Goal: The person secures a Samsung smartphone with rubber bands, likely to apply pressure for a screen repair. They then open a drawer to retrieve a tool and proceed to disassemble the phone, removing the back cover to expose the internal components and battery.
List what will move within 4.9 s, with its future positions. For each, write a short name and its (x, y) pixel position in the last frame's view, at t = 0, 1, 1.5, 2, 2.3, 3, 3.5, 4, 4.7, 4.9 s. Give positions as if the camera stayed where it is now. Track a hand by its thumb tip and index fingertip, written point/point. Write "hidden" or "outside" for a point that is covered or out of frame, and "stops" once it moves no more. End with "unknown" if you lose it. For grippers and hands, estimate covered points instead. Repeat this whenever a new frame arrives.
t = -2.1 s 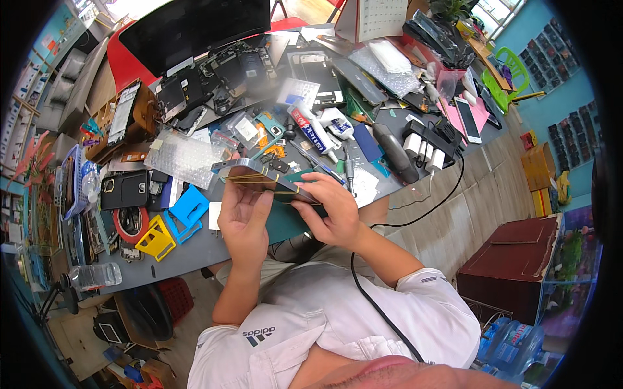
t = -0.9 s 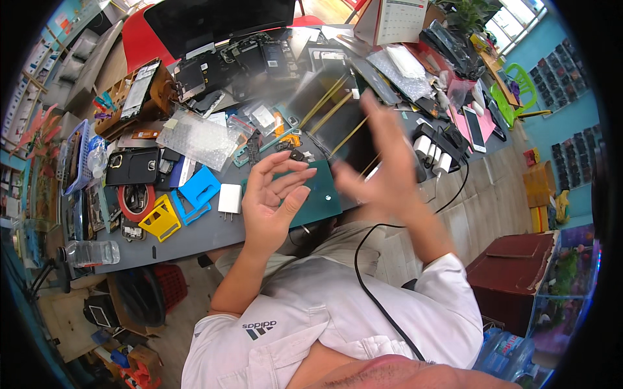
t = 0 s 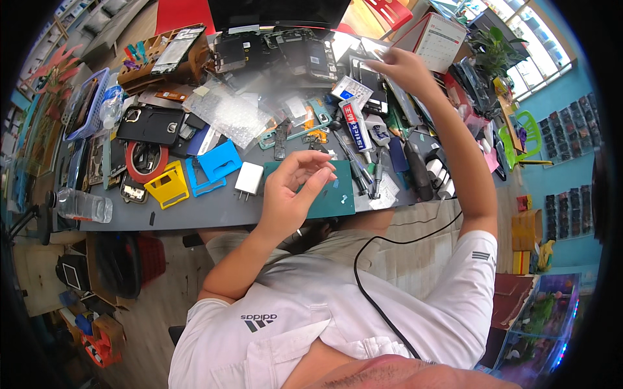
opened phone with exposed battery: (319, 57) (330, 63) (311, 195) stops
small plastic packet with blue label: (351, 92) (351, 92) (351, 92) (351, 92) (351, 92) (352, 81) (389, 36) hidden hidden hidden
left hand: (323, 174)/(326, 158) (320, 204)/(327, 201) (313, 220)/(324, 208) (291, 201)/(295, 184) (292, 201)/(294, 184) (292, 200)/(295, 185) (290, 196)/(292, 184) stops
right hand: (367, 65)/(385, 63) (339, 89)/(337, 48) (319, 216)/(308, 170) (394, 82)/(369, 76) (388, 87)/(361, 75) (355, 79)/(360, 73) (395, 33)/(397, 32) (396, 49)/(396, 47) (363, 100)/(370, 65) (364, 103)/(372, 70)

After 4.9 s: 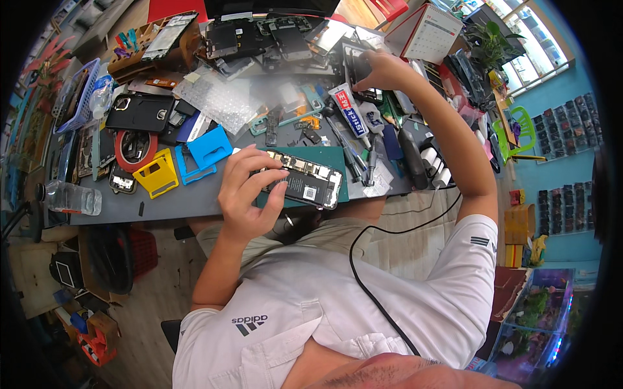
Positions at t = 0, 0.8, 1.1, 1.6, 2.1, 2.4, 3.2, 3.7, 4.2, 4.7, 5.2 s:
black phone screen assembly: (359, 68) (360, 70) (361, 70) (360, 67) (373, 60) (369, 59) (320, 186) (311, 175) (326, 182) (288, 168) (269, 169)
left hand: (279, 182)/(283, 172) (279, 183)/(283, 173) (280, 183)/(283, 173) (279, 181)/(283, 173) (280, 182)/(282, 173) (280, 183)/(282, 174) (293, 175)/(255, 116) (286, 151)/(286, 132) (307, 142)/(311, 120) (293, 135)/(293, 115) (304, 141)/(307, 130)
right hand: (355, 90)/(364, 58) (368, 73)/(372, 55) (381, 69)/(377, 46) (355, 88)/(375, 79) (384, 63)/(395, 70) (396, 56)/(394, 66) (402, 160)/(356, 150) (397, 150)/(334, 156) (354, 154)/(351, 147) (323, 210)/(336, 174) (332, 240)/(326, 166)

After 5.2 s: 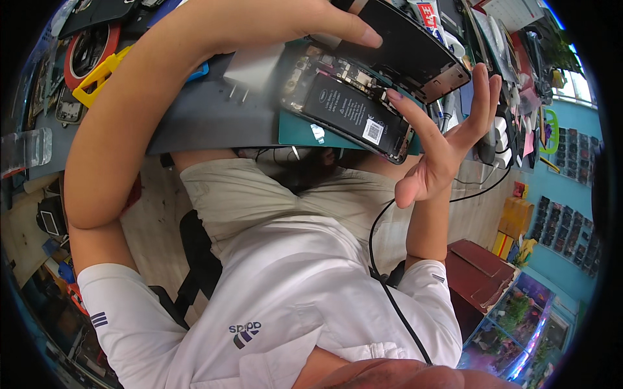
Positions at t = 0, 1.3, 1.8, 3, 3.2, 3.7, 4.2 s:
black phone screen assembly: (399, 49) (387, 51) (386, 51) (385, 51) (386, 52) (382, 50) (381, 49)
right hand: (392, 218)/(400, 95) (380, 215)/(385, 93) (379, 212)/(386, 91) (379, 212)/(385, 92) (378, 210)/(384, 92) (374, 197)/(382, 89) unknown

